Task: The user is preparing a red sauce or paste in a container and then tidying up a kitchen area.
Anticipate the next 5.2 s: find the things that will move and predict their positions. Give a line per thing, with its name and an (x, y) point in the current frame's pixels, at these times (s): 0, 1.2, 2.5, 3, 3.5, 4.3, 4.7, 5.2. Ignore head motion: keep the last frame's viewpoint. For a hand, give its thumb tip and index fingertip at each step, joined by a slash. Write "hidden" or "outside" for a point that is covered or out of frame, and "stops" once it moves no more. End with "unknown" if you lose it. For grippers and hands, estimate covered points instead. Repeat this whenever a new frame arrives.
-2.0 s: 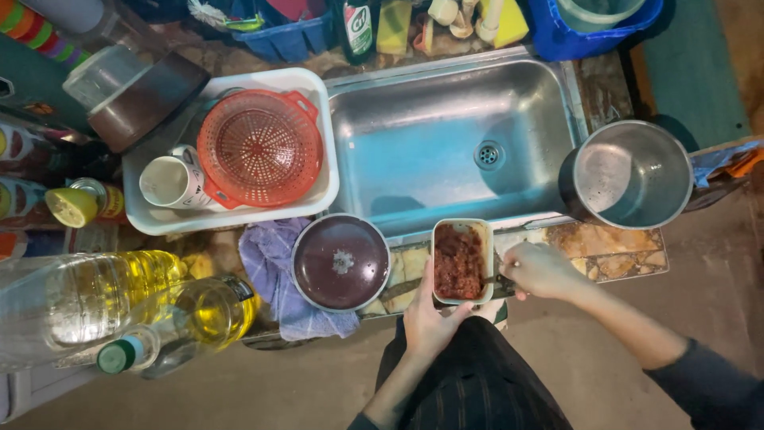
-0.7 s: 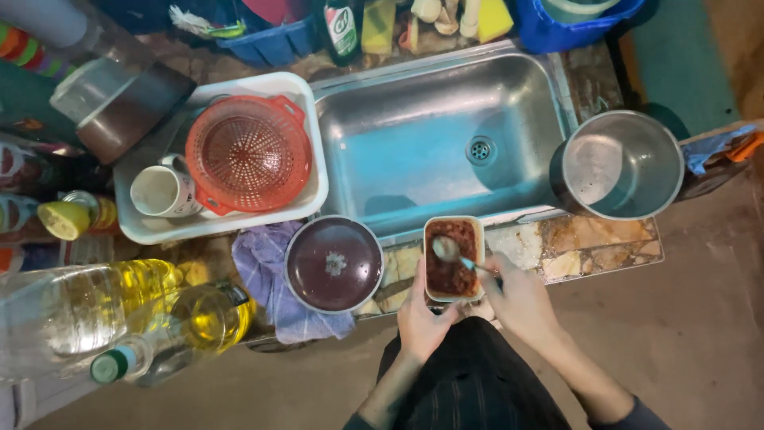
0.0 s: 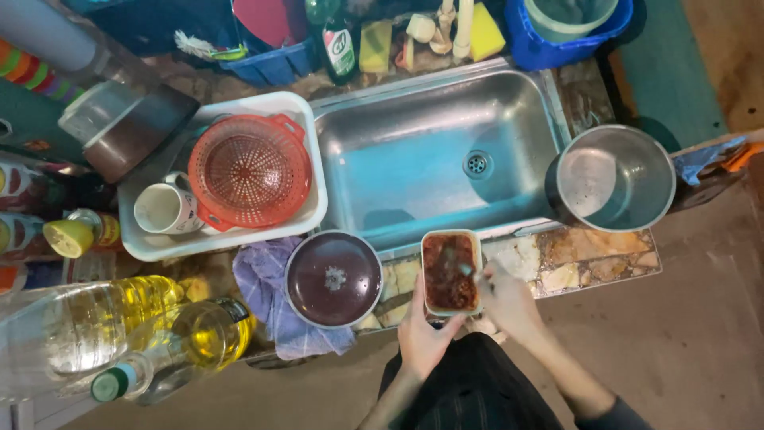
metal spoon: (464, 268) (463, 288) (470, 291) (463, 271) (449, 261) (476, 285) (469, 314) (475, 261)
right hand: (478, 277)/(484, 281) (476, 308)/(479, 297) (484, 308)/(488, 298) (476, 283)/(479, 275) (463, 279)/(465, 275) (497, 288)/(495, 286) (479, 302)/(478, 310) (500, 282)/(500, 287)

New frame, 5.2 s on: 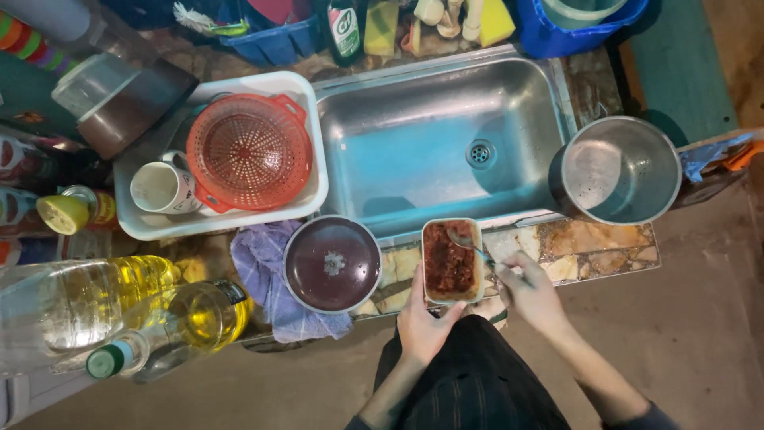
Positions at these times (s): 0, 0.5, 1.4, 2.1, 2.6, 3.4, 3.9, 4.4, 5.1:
metal spoon: (476, 248) (463, 287) (464, 277) (477, 248) (477, 270) (463, 293) (461, 284) (465, 272) (471, 292)
right hand: (500, 269)/(500, 275) (474, 293)/(479, 295) (478, 286)/(478, 275) (489, 264)/(488, 247) (494, 289)/(493, 274) (476, 303)/(474, 290) (475, 301)/(471, 287) (476, 286)/(476, 275) (487, 303)/(483, 291)

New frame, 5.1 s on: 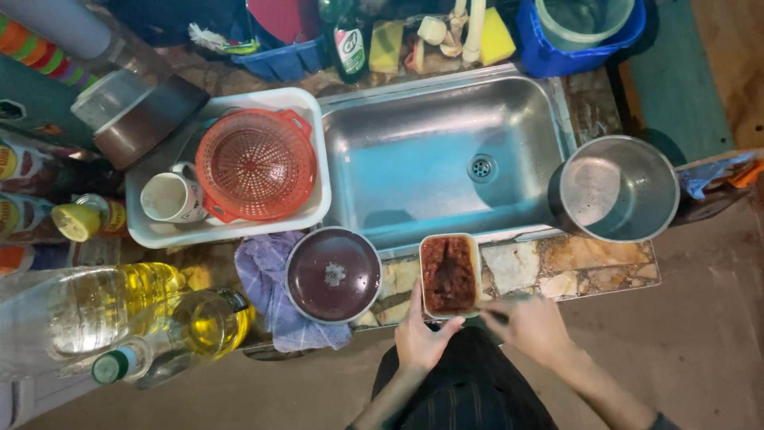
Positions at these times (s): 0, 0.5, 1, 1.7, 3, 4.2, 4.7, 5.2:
metal spoon: (469, 306) (468, 273) (471, 286) (453, 282) (486, 290) (475, 281) (471, 300) (479, 275)
right hand: (485, 317)/(481, 304) (474, 281)/(477, 273) (485, 292)/(484, 284) (465, 295)/(464, 289) (502, 295)/(500, 305) (483, 296)/(488, 290) (483, 318)/(483, 302) (502, 286)/(493, 276)

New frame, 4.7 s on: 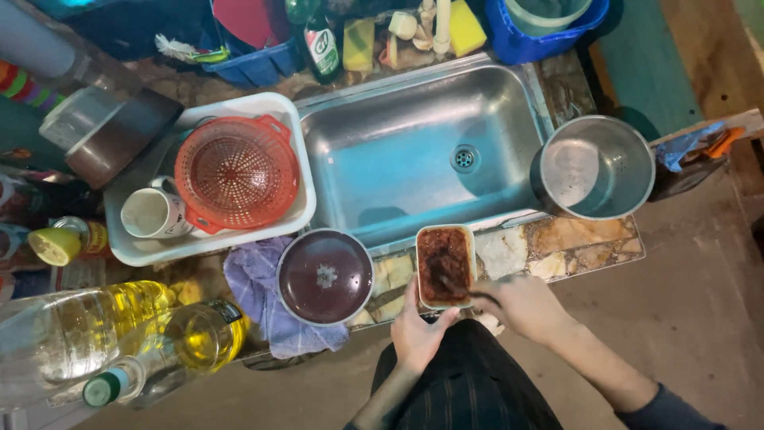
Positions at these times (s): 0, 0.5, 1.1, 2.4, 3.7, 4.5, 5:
metal spoon: (463, 289) (469, 265) (458, 272) (470, 249) (459, 265) (449, 277) (456, 275)
left hand: (456, 310)/(413, 273) (455, 310)/(413, 272) (455, 310)/(411, 273) (456, 310)/(412, 275) (457, 310)/(419, 281) (451, 310)/(417, 275) (440, 310)/(412, 275)
right hand: (476, 306)/(475, 290) (492, 273)/(483, 264) (481, 294)/(471, 275) (494, 264)/(493, 251) (498, 282)/(497, 277) (479, 304)/(478, 287) (470, 317)/(473, 289)

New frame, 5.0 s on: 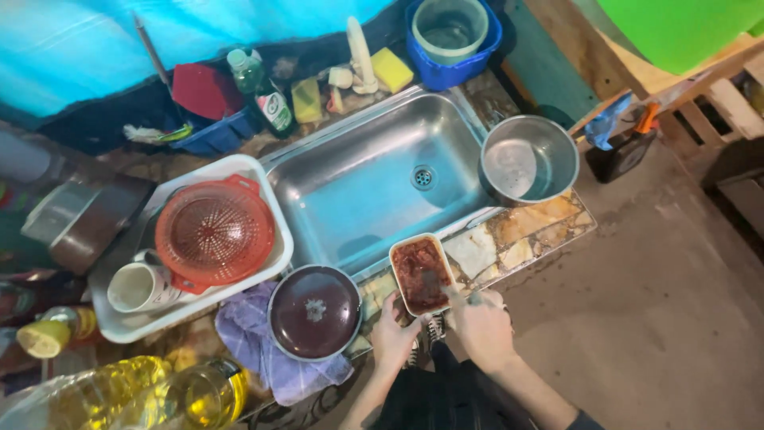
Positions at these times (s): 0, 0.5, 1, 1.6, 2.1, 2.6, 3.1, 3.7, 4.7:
metal spoon: (442, 285) (451, 290) (530, 306) stops
left hand: (429, 317)/(396, 291) (428, 331)/(406, 311) (497, 367)/(486, 349) (722, 418)/(703, 393) outside outside outside outside outside
right hand: (454, 314)/(451, 288) (456, 317)/(454, 290) (643, 375)/(661, 346) outside outside outside outside outside outside

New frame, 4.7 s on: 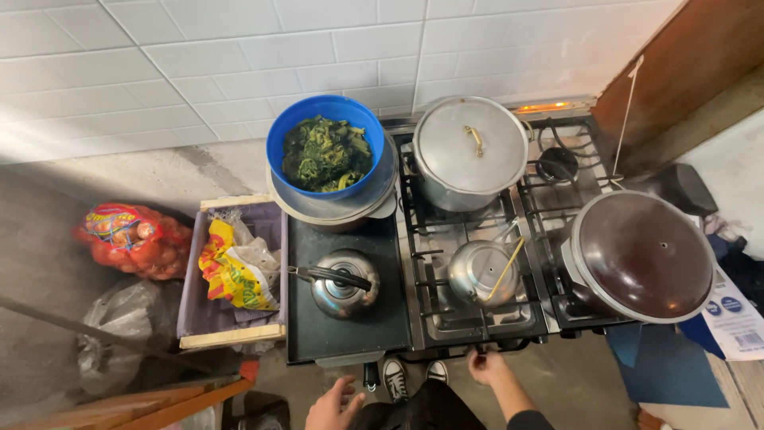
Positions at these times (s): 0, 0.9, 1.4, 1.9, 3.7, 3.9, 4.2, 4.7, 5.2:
left hand: (364, 396)/(352, 377) (375, 407)/(359, 392) outside outside unknown
right hand: (485, 342)/(473, 346) (466, 395)/(455, 370) (465, 418)/(443, 401) outside outside unknown

